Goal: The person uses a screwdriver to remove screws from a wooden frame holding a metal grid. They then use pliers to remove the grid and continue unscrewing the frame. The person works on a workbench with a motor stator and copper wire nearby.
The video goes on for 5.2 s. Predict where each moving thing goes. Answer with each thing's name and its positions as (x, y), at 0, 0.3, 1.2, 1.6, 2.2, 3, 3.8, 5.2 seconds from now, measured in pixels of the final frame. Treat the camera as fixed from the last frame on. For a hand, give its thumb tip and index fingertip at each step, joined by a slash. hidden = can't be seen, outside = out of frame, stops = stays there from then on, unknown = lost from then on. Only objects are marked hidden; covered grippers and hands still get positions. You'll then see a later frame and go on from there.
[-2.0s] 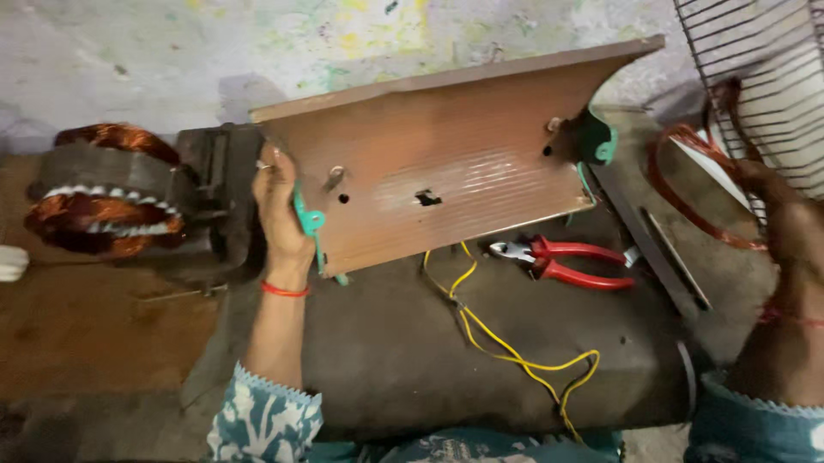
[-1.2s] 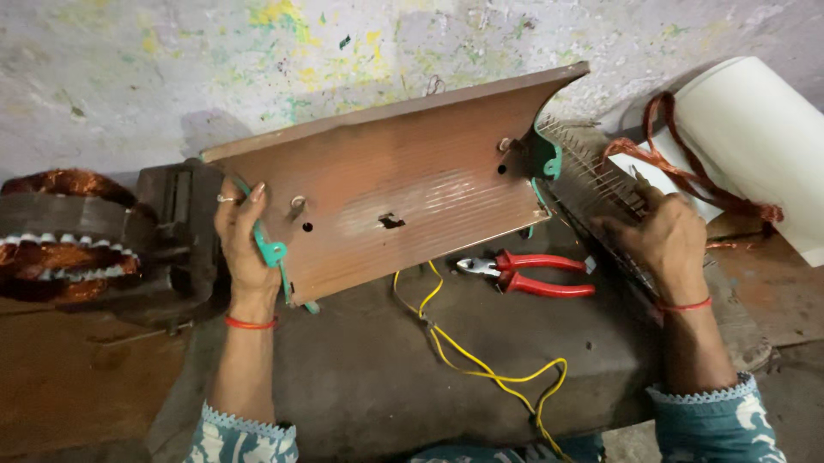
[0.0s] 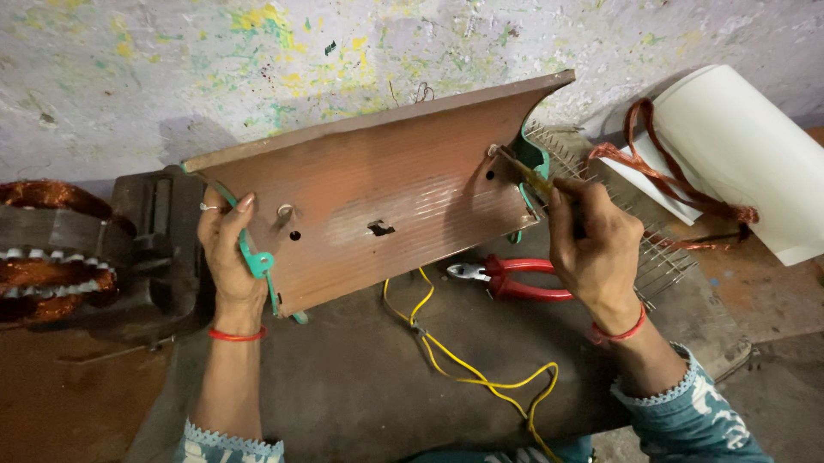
left hand: (246, 202)/(245, 178) (250, 197)/(184, 147) (290, 182)/(270, 154) (291, 196)/(269, 158) (288, 208)/(276, 162) (438, 170)/(347, 39) (473, 121)/(493, 70) (483, 120)/(495, 75)
right hand: (555, 193)/(563, 186) (555, 194)/(564, 188) (557, 178)/(564, 174) (547, 177)/(568, 182) stops

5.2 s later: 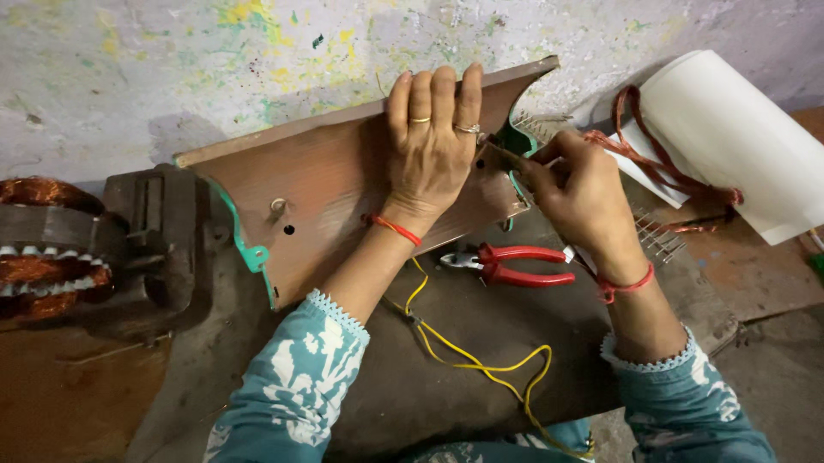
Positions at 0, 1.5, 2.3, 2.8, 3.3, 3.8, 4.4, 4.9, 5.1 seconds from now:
left hand: (464, 107)/(473, 62) (462, 111)/(473, 63) (478, 113)/(474, 70) (474, 112)/(477, 70) (459, 115)/(470, 65) (481, 104)/(471, 63) stops
right hand: (527, 166)/(540, 167) (531, 171)/(540, 169) (530, 170)/(536, 174) (517, 178)/(527, 177) (522, 175)/(528, 174) (517, 166)/(529, 159) (515, 180)/(524, 175) (521, 195)/(519, 175) (528, 199)/(520, 171)

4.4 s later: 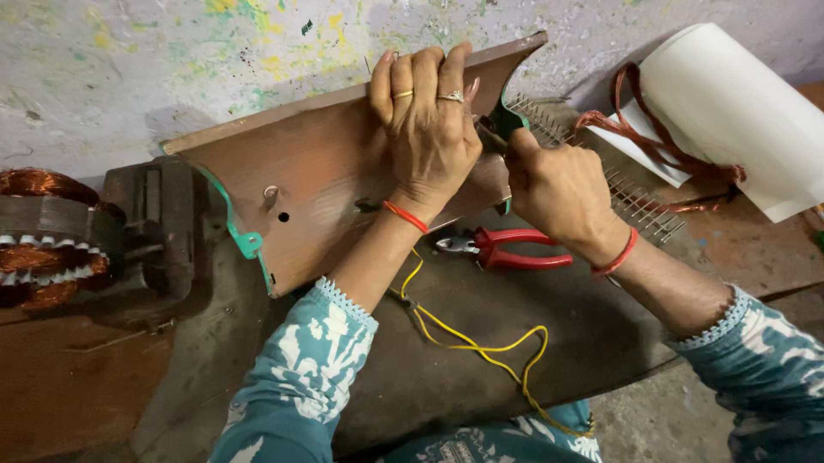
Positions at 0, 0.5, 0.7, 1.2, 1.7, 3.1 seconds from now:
yellow-handled screwdriver: (506, 147) (505, 148) (510, 151) (518, 144) (459, 198) (258, 243)
left hand: (474, 81)/(462, 44) (471, 83)/(463, 47) (470, 84)/(463, 49) (418, 166)/(435, 118) (425, 231)/(410, 197) (281, 275)/(263, 249)
right hand: (513, 163)/(521, 156) (519, 177)/(516, 156) (527, 182)/(517, 153) (524, 165)/(536, 154) (469, 207)/(461, 186) (402, 201)/(400, 187)

